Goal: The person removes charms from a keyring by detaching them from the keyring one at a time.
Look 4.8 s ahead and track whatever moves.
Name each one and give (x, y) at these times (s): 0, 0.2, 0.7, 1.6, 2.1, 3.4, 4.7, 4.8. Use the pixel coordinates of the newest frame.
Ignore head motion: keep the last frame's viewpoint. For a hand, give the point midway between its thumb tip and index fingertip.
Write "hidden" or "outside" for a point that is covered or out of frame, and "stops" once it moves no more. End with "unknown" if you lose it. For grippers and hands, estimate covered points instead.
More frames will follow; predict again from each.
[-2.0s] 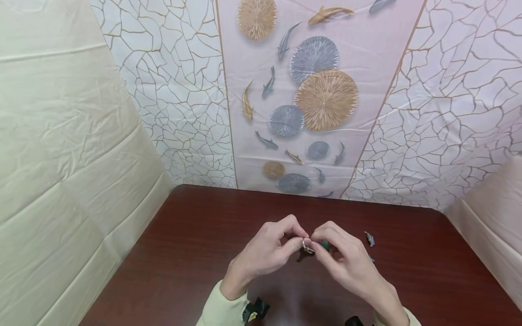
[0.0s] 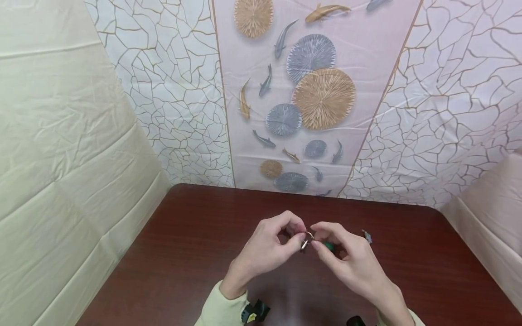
green animal charm: (329, 245) (331, 245) (332, 247) (329, 251) (330, 254) (336, 251) (338, 242) (339, 240)
left hand: (308, 234) (309, 233) (310, 236) (306, 238) (307, 238) (312, 239) (319, 234) (320, 235)
right hand: (317, 239) (316, 240) (320, 245) (316, 245) (314, 246) (320, 251) (324, 239) (325, 237)

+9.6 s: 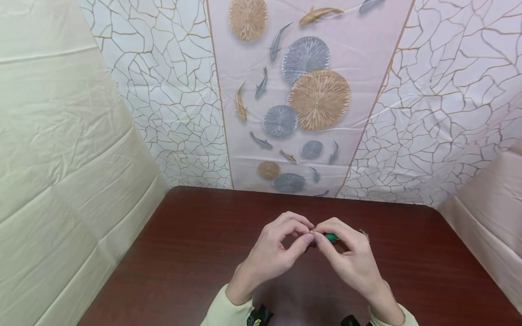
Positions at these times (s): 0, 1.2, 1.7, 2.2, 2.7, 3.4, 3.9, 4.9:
metal keyring with keys: (312, 234) (307, 230) (294, 230) (272, 234) (251, 242) (235, 254) (232, 255) (229, 251)
green animal charm: (331, 237) (335, 235) (344, 239) (355, 254) (353, 274) (352, 302) stops
left hand: (316, 238) (313, 234) (300, 235) (277, 237) (258, 238) (244, 239) (242, 241) (234, 236)
right hand: (318, 234) (323, 235) (332, 239) (344, 254) (348, 275) (347, 292) (349, 293) (364, 261)

